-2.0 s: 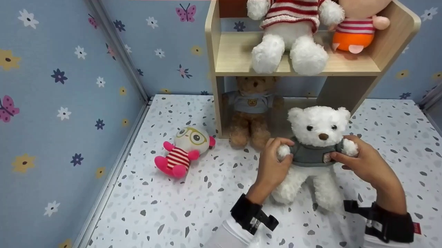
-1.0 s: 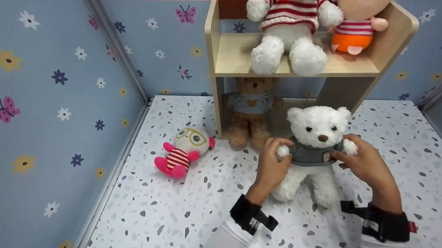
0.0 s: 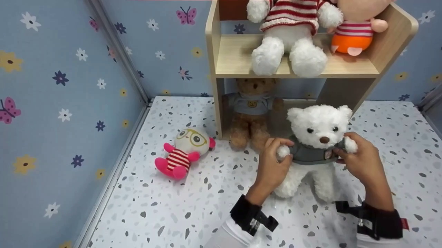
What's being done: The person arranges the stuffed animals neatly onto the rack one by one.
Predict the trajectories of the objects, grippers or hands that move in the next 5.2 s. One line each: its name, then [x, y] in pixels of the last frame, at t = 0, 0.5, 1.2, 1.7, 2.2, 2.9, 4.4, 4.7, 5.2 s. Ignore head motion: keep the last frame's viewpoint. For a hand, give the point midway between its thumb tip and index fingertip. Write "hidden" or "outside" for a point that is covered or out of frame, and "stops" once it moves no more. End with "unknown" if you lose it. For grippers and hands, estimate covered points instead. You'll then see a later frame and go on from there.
white teddy bear in grey shirt: [314, 151] [316, 150] [317, 149] [316, 147] [317, 144] [316, 140] [315, 121] [311, 118] [309, 112]
left hand: [287, 146] [289, 146] [289, 144] [286, 141] [284, 141] [281, 140] [278, 147] [275, 151] [270, 163]
right hand: [330, 141] [333, 140] [334, 137] [334, 136] [334, 133] [331, 129] [331, 113] [329, 110] [326, 104]

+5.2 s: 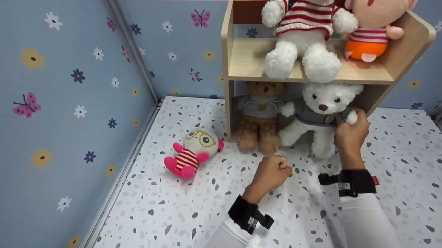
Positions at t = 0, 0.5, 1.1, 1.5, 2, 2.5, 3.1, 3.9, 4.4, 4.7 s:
white teddy bear in grey shirt: [319, 117] [319, 114] [318, 110] [316, 108] stops
left hand: [279, 166] [273, 169] [270, 174] [270, 174] [270, 175] [270, 174] [270, 175] [271, 174] [272, 173] [271, 170]
right hand: [337, 109] [339, 106] [339, 100] [334, 98] [331, 98] [329, 94] [326, 94] [320, 112] [305, 118] [294, 122]

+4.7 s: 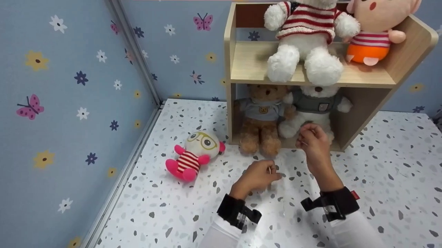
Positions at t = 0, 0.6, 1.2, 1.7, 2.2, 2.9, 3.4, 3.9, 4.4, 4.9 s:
left hand: [273, 173] [260, 158] [222, 143] [195, 137] [178, 136] [175, 138] [176, 142] [180, 145] [183, 149] [183, 151]
right hand: [296, 125] [282, 139] [259, 152] [239, 162] [224, 170] [214, 165] [203, 164] stops

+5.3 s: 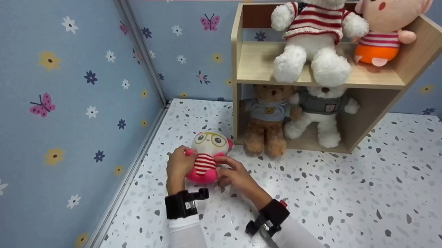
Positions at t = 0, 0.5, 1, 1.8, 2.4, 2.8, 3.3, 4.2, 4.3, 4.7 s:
pink panda plush with glasses: [207, 156] [210, 156] [211, 157] [218, 161] [222, 160] [225, 156] [228, 153] [234, 147] stops
left hand: [190, 150] [194, 152] [195, 153] [202, 156] [207, 157] [209, 155] [212, 155] [214, 145] [214, 145] [216, 139]
right hand: [210, 161] [216, 158] [217, 157] [225, 162] [233, 157] [235, 147] [237, 145] [245, 139] stops

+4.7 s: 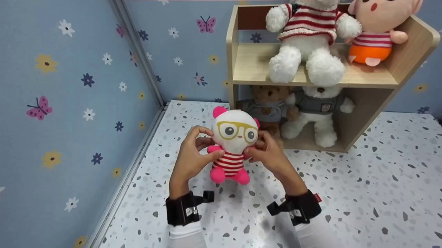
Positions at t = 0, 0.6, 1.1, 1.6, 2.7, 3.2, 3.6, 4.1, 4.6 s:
pink panda plush with glasses: [232, 146] [234, 146] [235, 147] [236, 148] [243, 139] [244, 135] [243, 131] [244, 123] [249, 89]
left hand: [213, 140] [214, 133] [219, 130] [223, 132] [227, 126] [228, 124] [226, 121] [223, 118] [224, 122]
right hand: [243, 139] [244, 138] [245, 137] [245, 136] [250, 130] [249, 123] [251, 109] [245, 104] [255, 70]

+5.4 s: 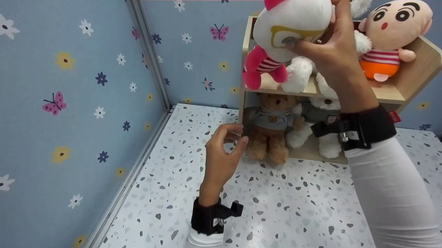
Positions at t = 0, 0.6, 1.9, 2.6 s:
pink panda plush with glasses: [283, 40] [290, 28] [271, 38] hidden
right hand: [295, 21] [303, 12] [280, 15] unknown

